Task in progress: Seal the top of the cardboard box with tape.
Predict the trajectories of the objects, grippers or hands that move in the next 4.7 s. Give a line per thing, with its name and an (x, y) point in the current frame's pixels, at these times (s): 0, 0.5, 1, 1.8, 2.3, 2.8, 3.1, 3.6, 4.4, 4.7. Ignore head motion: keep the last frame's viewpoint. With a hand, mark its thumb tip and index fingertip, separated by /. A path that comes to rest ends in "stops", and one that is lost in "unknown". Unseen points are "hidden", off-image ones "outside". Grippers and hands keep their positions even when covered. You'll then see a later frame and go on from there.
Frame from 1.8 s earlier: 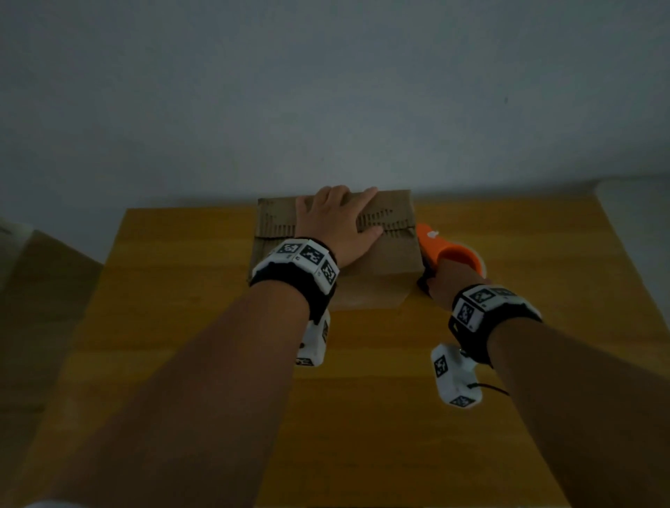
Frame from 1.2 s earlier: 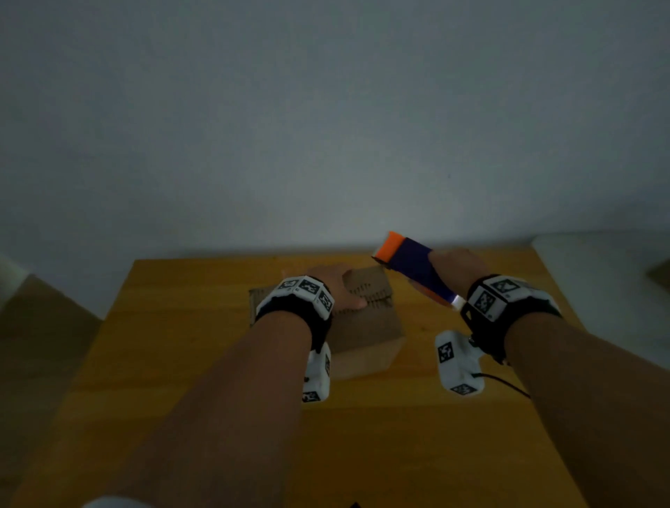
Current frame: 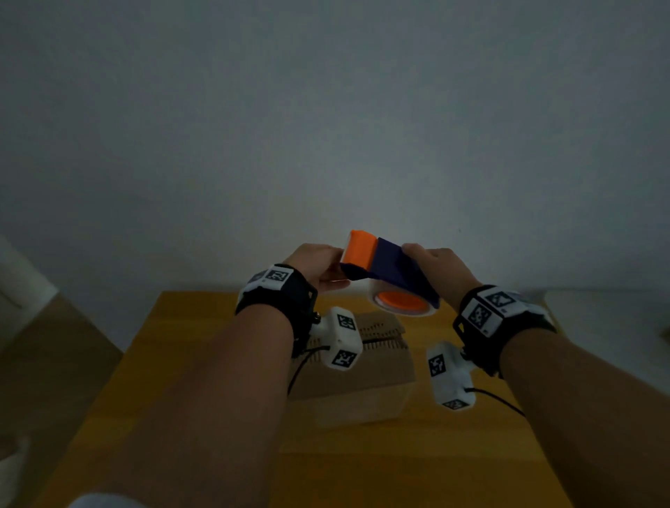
orange and purple tape dispenser: (392, 270) (380, 271) (377, 266) (366, 258) (319, 275) (324, 322) (337, 328) (333, 332) (338, 337) (341, 335)
left hand: (348, 259)/(352, 261) (333, 258)/(339, 255) (334, 282)/(335, 266) (316, 247)/(318, 247) (268, 276)/(273, 274) (256, 342)/(256, 356) (230, 358)/(232, 372) (245, 364)/(250, 380) (272, 356)/(257, 361) (289, 349)/(270, 367)
right hand: (403, 244)/(411, 275) (392, 246)/(410, 276) (392, 235)/(416, 262) (389, 229)/(409, 260) (329, 305)/(334, 259) (342, 342)/(308, 305) (355, 339)/(321, 312) (350, 344)/(319, 311) (350, 346)/(321, 318) (351, 347)/(323, 318)

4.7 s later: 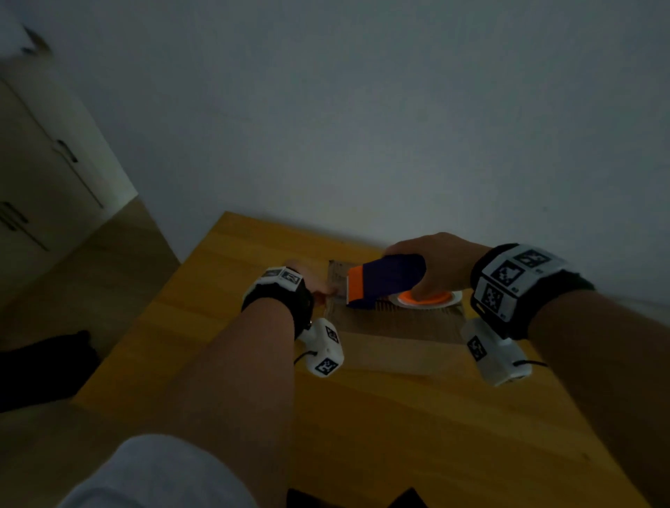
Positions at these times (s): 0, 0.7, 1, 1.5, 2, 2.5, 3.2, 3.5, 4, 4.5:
brown cardboard box: (395, 323) (388, 315) (391, 317) (400, 320) (399, 319) (399, 320) (401, 321) (402, 318) (405, 311) (405, 306)
orange and purple tape dispenser: (396, 280) (389, 271) (398, 275) (405, 282) (407, 279) (444, 290) (443, 294) (441, 288) (441, 279) (441, 276)
left hand: (338, 284)/(318, 295) (329, 260)/(322, 266) (334, 262)/(324, 264) (347, 257)/(334, 270) (345, 257)/(335, 267) (347, 259)/(338, 268) (365, 263)/(345, 266) (355, 259)/(343, 261) (374, 321)/(387, 253) (379, 312)/(386, 249)
right hand: (405, 293)/(381, 260) (405, 282)/(375, 243) (413, 289)/(380, 247) (418, 295)/(388, 253) (421, 293)/(390, 250) (462, 303)/(423, 259) (451, 302)/(419, 270) (454, 294)/(420, 261) (455, 285)/(421, 253) (458, 279)/(421, 252)

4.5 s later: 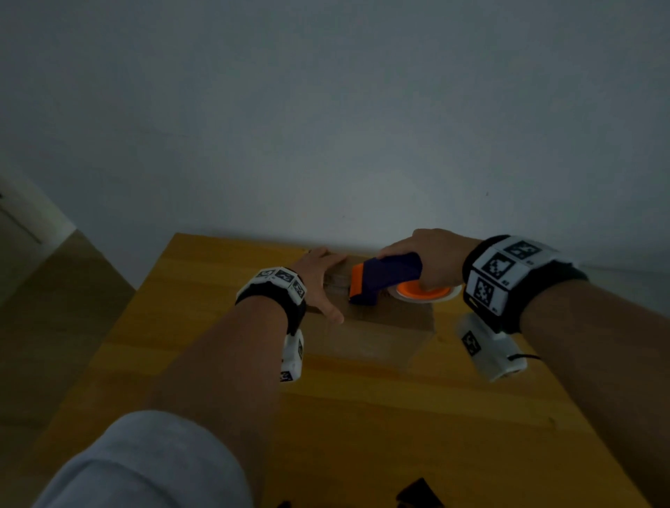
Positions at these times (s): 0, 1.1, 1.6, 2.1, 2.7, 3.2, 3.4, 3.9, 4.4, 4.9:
orange and purple tape dispenser: (397, 275) (396, 282) (399, 281) (402, 280) (430, 280) (442, 282) (441, 284) (440, 281) (450, 284) (479, 284)
left hand: (343, 319)/(344, 254) (345, 319)/(333, 293) (343, 332)/(354, 254) (333, 314)/(352, 258) (332, 314)/(352, 257) (336, 323)/(352, 257) (367, 317)/(352, 256) (381, 328)/(374, 257) (378, 328)/(390, 256) (377, 325)/(388, 259)
right hand: (413, 276)/(375, 254) (415, 284)/(375, 259) (417, 283)/(375, 257) (423, 285)/(382, 256) (463, 291)/(408, 259) (452, 282)/(415, 257) (462, 284)/(416, 260) (457, 277)/(416, 257) (457, 293)/(459, 273) (485, 303)/(490, 271)

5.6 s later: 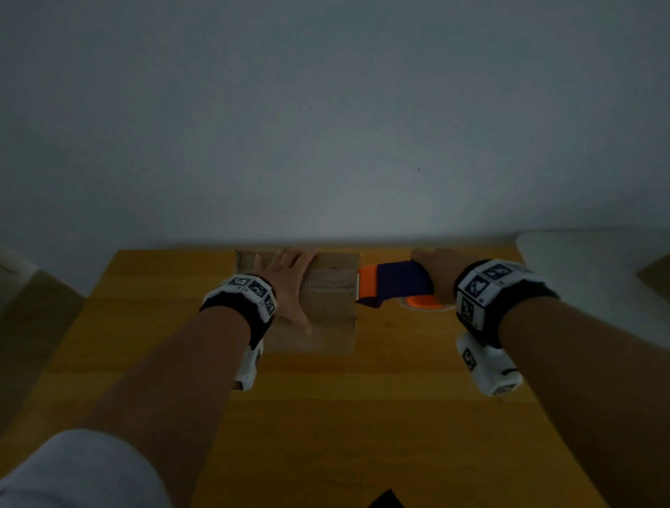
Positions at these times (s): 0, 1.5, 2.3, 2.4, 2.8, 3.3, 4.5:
brown cardboard box: (297, 302) (299, 262) (252, 257) (250, 260) (252, 260) (263, 254) (290, 247)
orange and purple tape dispenser: (403, 284) (391, 236) (240, 207) (229, 210) (234, 204) (266, 203) (301, 206)
left hand: (313, 327)/(316, 251) (332, 282)/(348, 215) (233, 244)/(231, 205) (229, 246)/(225, 208) (230, 246)/(230, 206) (231, 242)/(229, 203) (277, 261)/(300, 203)
right hand: (409, 300)/(414, 271) (384, 253)/(392, 217) (262, 206)/(224, 179) (248, 207)/(211, 186) (254, 207)/(216, 188) (276, 195)/(246, 191) (289, 173)/(300, 164)

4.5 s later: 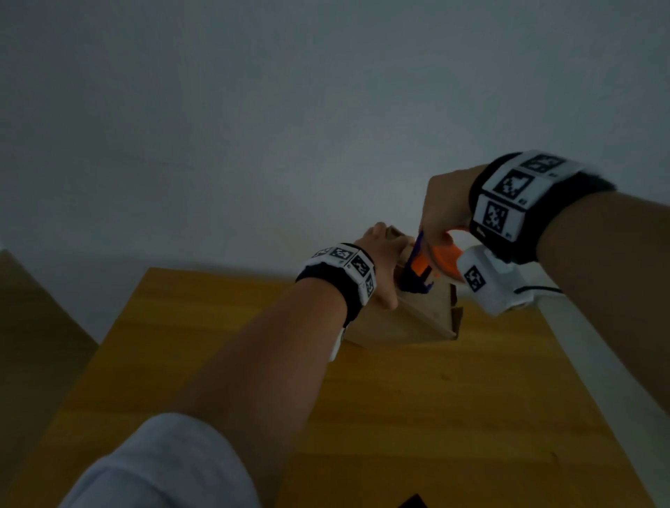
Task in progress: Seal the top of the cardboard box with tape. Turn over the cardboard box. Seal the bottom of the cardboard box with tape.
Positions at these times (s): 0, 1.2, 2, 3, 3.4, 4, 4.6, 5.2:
brown cardboard box: (400, 295) (341, 315) (337, 319) (360, 341) (370, 378) (391, 392) (395, 397) (395, 397)
orange and purple tape dispenser: (430, 261) (437, 315) (424, 334) (455, 332) (468, 331) (468, 311) (466, 292) (455, 269)
left hand: (390, 309)/(405, 253) (401, 339)/(400, 279) (370, 360)/(401, 294) (419, 341)/(407, 285) (385, 340)/(374, 293) (381, 322)/(371, 308) (394, 302)/(382, 308) (416, 254)/(421, 261)
right hand: (430, 230)/(431, 221) (424, 303)/(423, 292) (435, 330)/(407, 319) (444, 335)/(443, 322) (463, 333)/(457, 320) (465, 325)/(459, 291) (478, 307)/(485, 288) (478, 295)/(478, 266)

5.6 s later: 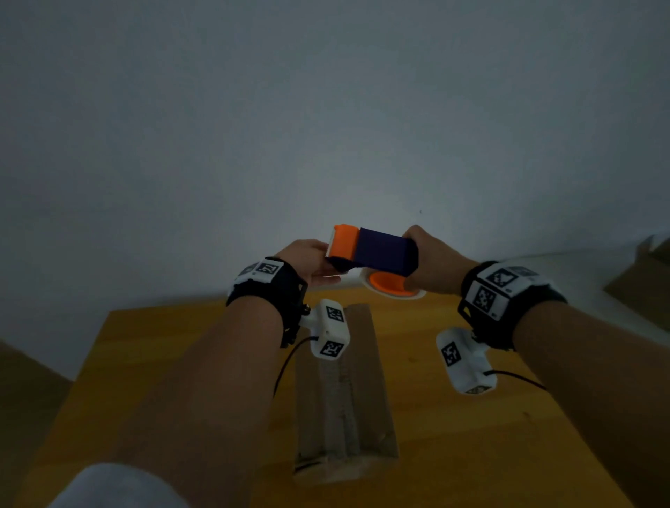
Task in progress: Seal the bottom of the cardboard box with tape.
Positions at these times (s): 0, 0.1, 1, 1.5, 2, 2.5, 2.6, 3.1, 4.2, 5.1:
orange and purple tape dispenser: (377, 256) (377, 254) (362, 264) (362, 272) (403, 282) (404, 287) (403, 288) (405, 290) stops
left hand: (334, 261)/(339, 253) (332, 263)/(336, 252) (310, 267)/(308, 272) (316, 278)/(299, 292) (305, 296)/(297, 308) (296, 303)/(292, 306) (296, 303)/(294, 308) (303, 304)/(295, 309) (308, 306)/(308, 306) (320, 308)/(322, 307)
right hand: (397, 278)/(401, 251) (394, 277)/(401, 252) (383, 287)/(384, 257) (387, 296)/(382, 265) (415, 294)/(421, 272) (407, 300)/(420, 275) (409, 300)/(421, 276) (410, 303)/(420, 273) (413, 302)/(424, 277) (420, 302)/(426, 276)

